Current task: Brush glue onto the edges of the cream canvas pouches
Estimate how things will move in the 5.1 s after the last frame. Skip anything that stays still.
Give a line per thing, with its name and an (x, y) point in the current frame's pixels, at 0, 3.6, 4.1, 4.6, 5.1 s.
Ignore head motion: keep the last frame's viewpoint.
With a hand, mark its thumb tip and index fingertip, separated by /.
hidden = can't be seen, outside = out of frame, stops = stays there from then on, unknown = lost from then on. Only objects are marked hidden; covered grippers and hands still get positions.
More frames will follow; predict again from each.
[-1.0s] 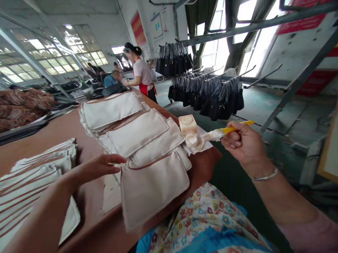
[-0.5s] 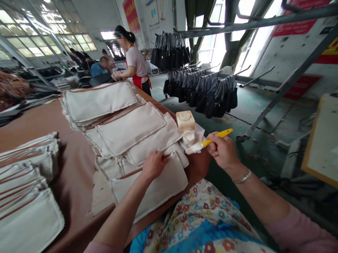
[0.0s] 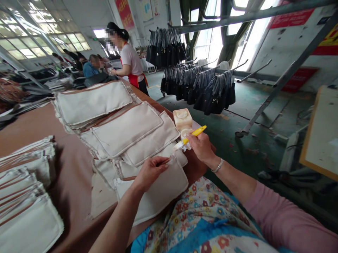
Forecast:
yellow-handled glue brush: (190, 138) hidden (218, 140) (219, 126) (197, 127)
cream canvas pouch: (152, 188) hidden outside stops
cream canvas pouch: (128, 129) (128, 129) (133, 126) (135, 153) (143, 173)

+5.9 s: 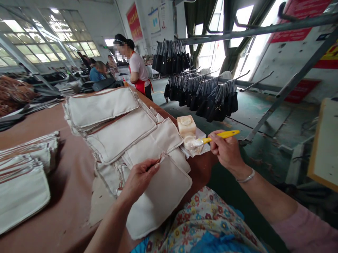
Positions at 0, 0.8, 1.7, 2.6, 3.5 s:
yellow-handled glue brush: (214, 138) (205, 139) (262, 123) (225, 150) (190, 144)
cream canvas pouch: (157, 193) (160, 196) (137, 182) (157, 191) (164, 197)
left hand: (161, 165)/(163, 161) (172, 182)/(175, 179) (98, 128)/(132, 159) (154, 173)/(154, 174) (173, 165)/(173, 162)
right hand: (212, 136)/(211, 139) (201, 136)/(200, 140) (268, 117)/(267, 121) (227, 144)/(229, 149) (189, 138)/(191, 140)

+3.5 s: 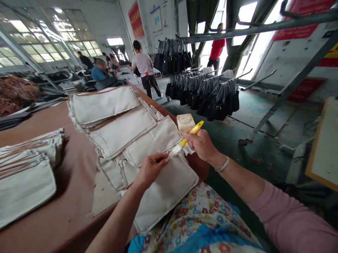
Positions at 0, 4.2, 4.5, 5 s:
yellow-handled glue brush: (186, 139) hidden hidden (199, 149)
cream canvas pouch: (163, 191) outside outside (2, 203)
left hand: (170, 159)/(171, 157) outside outside (120, 130)/(121, 129)

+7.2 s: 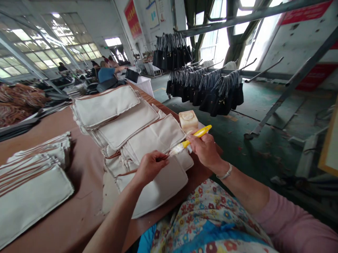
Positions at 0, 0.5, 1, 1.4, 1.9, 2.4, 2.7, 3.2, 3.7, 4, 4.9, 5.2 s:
yellow-handled glue brush: (189, 141) (186, 145) (200, 140) (243, 116) (216, 143) (203, 150) (195, 152) (185, 152) (183, 158) (180, 160) (186, 155) (191, 147)
cream canvas pouch: (154, 185) (155, 187) (160, 190) (105, 203) (151, 200) (151, 203) (152, 202) (153, 202) (153, 205) (153, 208) outside (43, 199)
left hand: (169, 161)/(169, 160) (171, 168)/(169, 170) (171, 164)/(169, 166) (85, 133)/(98, 148) (163, 170)/(162, 167) (162, 176)/(160, 176) (168, 169)/(169, 169) (168, 175)/(169, 175) (167, 180)/(165, 183) (166, 179)/(164, 182) outside (94, 143)/(94, 140)
right hand: (188, 135)/(187, 141) (185, 139)/(187, 142) (197, 134)/(199, 137) (249, 110)/(247, 113) (218, 137)/(220, 140) (203, 145)/(205, 148) (194, 146)/(197, 148) (184, 147)/(185, 151) (180, 152)/(182, 154) (178, 152)/(181, 153) (186, 152)/(191, 152) (192, 141)/(193, 145)

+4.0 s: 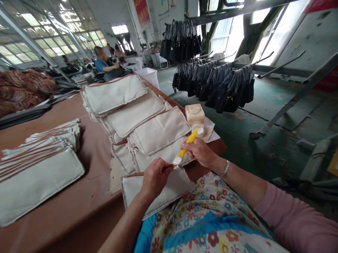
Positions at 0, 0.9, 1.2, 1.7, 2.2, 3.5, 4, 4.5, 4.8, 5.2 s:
yellow-handled glue brush: (185, 149) (191, 145) (197, 137) (223, 124) (209, 122) (231, 120) (205, 125) (200, 129) (207, 123) (207, 131)
cream canvas pouch: (157, 190) outside (59, 171) stops
cream canvas pouch: (136, 114) hidden hidden (135, 106) (155, 123) (159, 154) (164, 159) (168, 161) (170, 163) (170, 171)
left hand: (169, 166)/(167, 169) (7, 160)/outside (102, 128)/(101, 125) (138, 119)/(140, 119) (142, 147)/(151, 142) (166, 133)/(161, 133) (173, 140)/(171, 141) (176, 147)/(175, 148) (177, 155)/(176, 157) (179, 161)/(178, 163)
right hand: (183, 141)/(186, 143) (191, 143)/(195, 143) (198, 132)/(199, 135) (223, 121)/(221, 124) (204, 124)/(202, 124) (235, 116)/(232, 117) (207, 118)/(207, 123) (198, 122)/(198, 130) (205, 119)/(204, 125) (203, 126)/(204, 131)

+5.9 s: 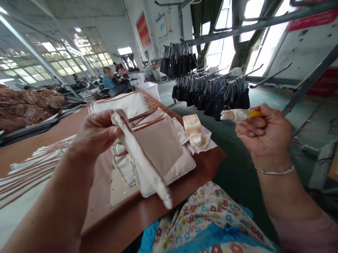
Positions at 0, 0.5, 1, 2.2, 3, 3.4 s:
yellow-handled glue brush: (249, 114) (206, 140) (196, 140) (193, 142) (191, 152) (189, 156)
cream canvas pouch: (148, 151) (158, 171) (158, 176) (159, 182) (155, 192) (36, 237)
left hand: (124, 131)/(127, 128) (159, 150)/(158, 148) (169, 157)/(168, 155) (176, 163)/(178, 161) (163, 175)/(162, 178) (12, 196)/(4, 201)
right hand: (256, 109)/(259, 114) (209, 134)/(210, 138) (196, 134)/(198, 139) (195, 136)/(196, 142) (188, 145)/(190, 148) (187, 152)/(193, 156)

